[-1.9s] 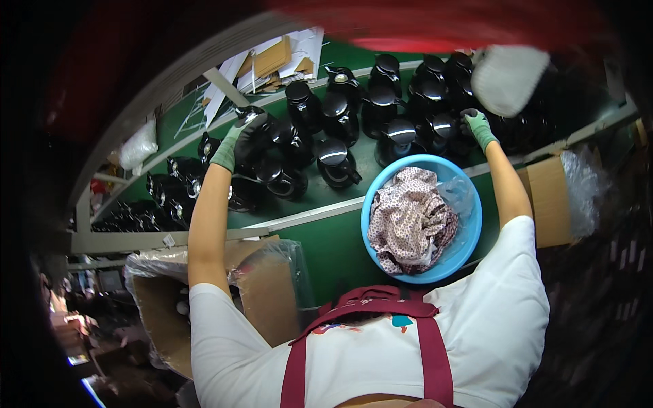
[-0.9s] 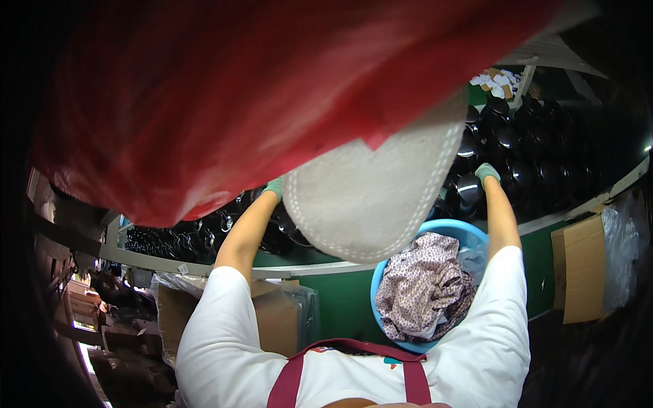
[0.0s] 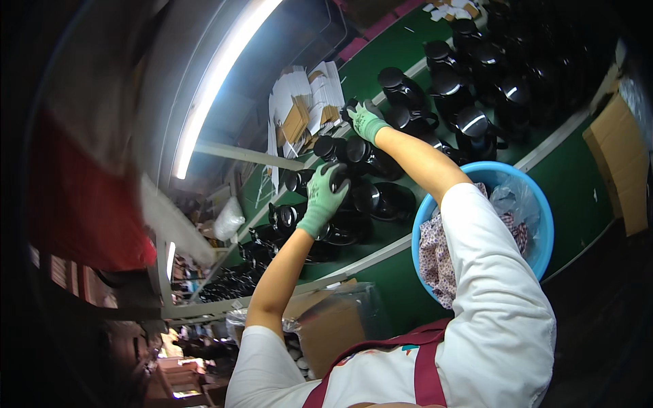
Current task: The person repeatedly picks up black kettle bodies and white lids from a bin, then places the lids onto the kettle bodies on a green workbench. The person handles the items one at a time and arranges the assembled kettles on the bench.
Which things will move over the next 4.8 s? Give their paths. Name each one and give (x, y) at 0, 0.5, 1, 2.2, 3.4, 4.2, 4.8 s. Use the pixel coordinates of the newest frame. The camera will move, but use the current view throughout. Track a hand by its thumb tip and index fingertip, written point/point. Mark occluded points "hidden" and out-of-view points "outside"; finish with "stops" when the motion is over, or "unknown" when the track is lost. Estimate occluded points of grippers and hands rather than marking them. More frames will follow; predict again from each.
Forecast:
left hand: (348, 183)/(343, 166) (380, 95)/(370, 68) (385, 87)/(374, 72) (385, 72)/(376, 57) (393, 86)/(392, 62) (387, 94)/(401, 66) (397, 87)/(392, 59)
right hand: (358, 127)/(356, 119) (395, 98)/(402, 86) (389, 106)/(404, 91) (400, 101)/(410, 100) (401, 99)/(411, 100) (404, 96)/(414, 98) (406, 97)/(418, 95)

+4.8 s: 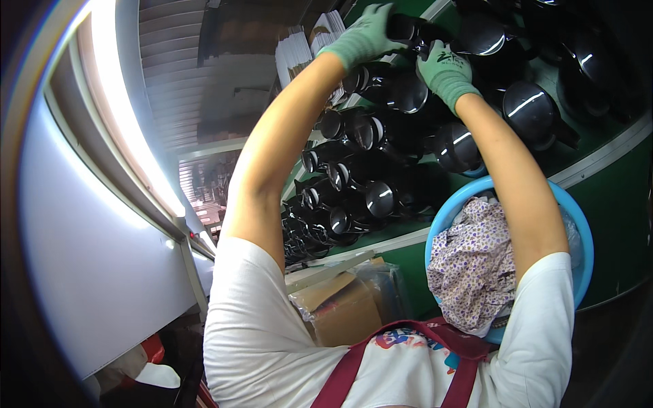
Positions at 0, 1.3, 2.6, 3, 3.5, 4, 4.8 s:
left hand: (404, 42)/(391, 4) (351, 46)/(349, 36) (370, 99)/(353, 66) (359, 101)/(368, 64) (380, 144)/(369, 97) (386, 144)/(370, 103) (381, 131)/(368, 100)
right hand: (420, 55)/(439, 48) (397, 102)/(399, 95) (394, 91)/(393, 81) (398, 87)/(396, 78) (397, 160)/(399, 129) (412, 160)/(413, 139) (418, 155)/(413, 133)

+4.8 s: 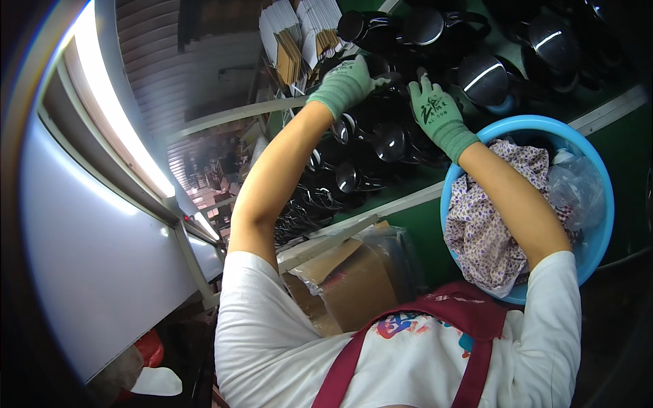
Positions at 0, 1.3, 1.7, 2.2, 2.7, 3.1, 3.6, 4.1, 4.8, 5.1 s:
black kettle lid: (389, 142) (384, 137) (390, 140) (382, 127) (393, 140) (404, 146) (386, 163) stops
black kettle body: (418, 142) (418, 137) (421, 135) (420, 135) (422, 138) (426, 153) (410, 169) stops
black kettle lid: (347, 177) (347, 177) (347, 177) (347, 177) (347, 177) (347, 177) (355, 165) (356, 163) (353, 137) (369, 159)
left hand: (382, 80)/(365, 50) (403, 150)/(379, 112) (392, 163)/(387, 101) (398, 130)/(386, 93) (405, 156)/(390, 111) (399, 139)/(426, 138) (359, 182)/(352, 146) (365, 184)/(353, 151) (354, 149)/(363, 137) (365, 184)/(368, 152)
right hand: (422, 104)/(415, 81) (438, 162)/(440, 143) (442, 151)/(443, 135) (444, 151)/(444, 133) (449, 150)/(445, 131) (452, 140)/(443, 116) (385, 183)/(388, 164) (393, 184)/(393, 166) (396, 177)/(397, 159) (399, 183)/(395, 162)

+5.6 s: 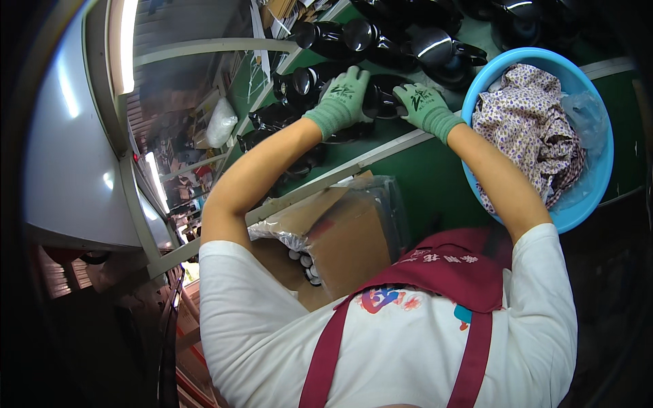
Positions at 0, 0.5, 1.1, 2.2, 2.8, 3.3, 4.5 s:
black kettle lid: (358, 35) (358, 35) (362, 28) (365, 27) (362, 31) (379, 26) (377, 20)
left hand: (363, 121)/(368, 76) (360, 75)/(358, 36) (371, 47)/(353, 15) (371, 44)/(355, 9) (356, 49)/(374, 28) (377, 44)/(380, 0) (354, 2)/outside
right hand: (402, 114)/(397, 94) (409, 79)/(423, 60) (396, 64)/(404, 39) (400, 60)/(404, 36) (401, 60)/(406, 35) (408, 56)/(411, 35) (380, 25)/(400, 4)

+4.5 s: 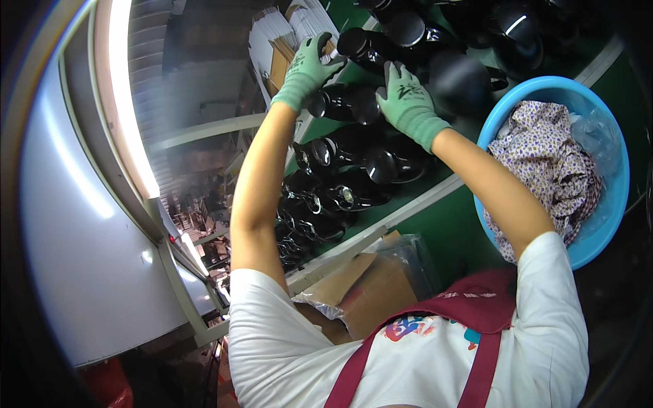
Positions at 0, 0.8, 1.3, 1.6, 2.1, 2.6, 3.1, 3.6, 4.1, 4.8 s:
black kettle lid: (317, 103) (317, 103) (317, 103) (317, 103) (317, 103) (317, 103) (309, 92) (311, 92) (319, 91) (319, 91)
left hand: (348, 72)/(336, 37) (369, 39)/(337, 36) (375, 55)/(350, 42) (355, 45)/(337, 10) (374, 54)/(355, 35) (346, 68)/(333, 33) (326, 91)/(319, 87) (330, 103)/(320, 84) (310, 68)/(301, 63) (311, 84)/(304, 77)
right hand: (378, 92)/(393, 64) (383, 83)/(390, 55) (384, 82)/(390, 54) (384, 80)/(390, 54) (388, 83)/(391, 50) (389, 78)/(397, 50) (355, 113)/(350, 102) stops

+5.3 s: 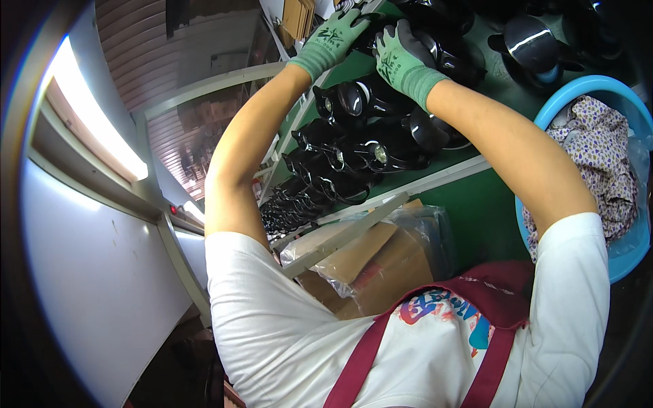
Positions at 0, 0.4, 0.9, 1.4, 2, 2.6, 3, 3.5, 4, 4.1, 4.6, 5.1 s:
plastic-lined cardboard box of lids: (365, 267) (365, 267) (365, 267) (365, 267) (365, 267) (365, 267) (365, 267) (367, 270) (350, 264) stops
left hand: (344, 46)/(365, 18) (360, 110)/(348, 65) (366, 99)/(345, 69) (360, 85)/(340, 48) (360, 109)/(358, 69) (383, 217)/(367, 180) (361, 336)/(336, 336) (393, 328)/(391, 325) (375, 318)/(374, 315) (363, 314)/(365, 312) (327, 293)/(319, 294) (350, 258)/(344, 265)
right hand: (398, 62)/(391, 48) (384, 119)/(384, 104) (408, 126)/(400, 110) (410, 129)/(402, 113) (402, 134)/(396, 119) (418, 195)/(405, 177) (394, 275)/(396, 241) (382, 256)/(392, 249) (352, 252)/(355, 236) (343, 255)/(334, 241) (339, 280)/(337, 270) (359, 241)/(351, 229)

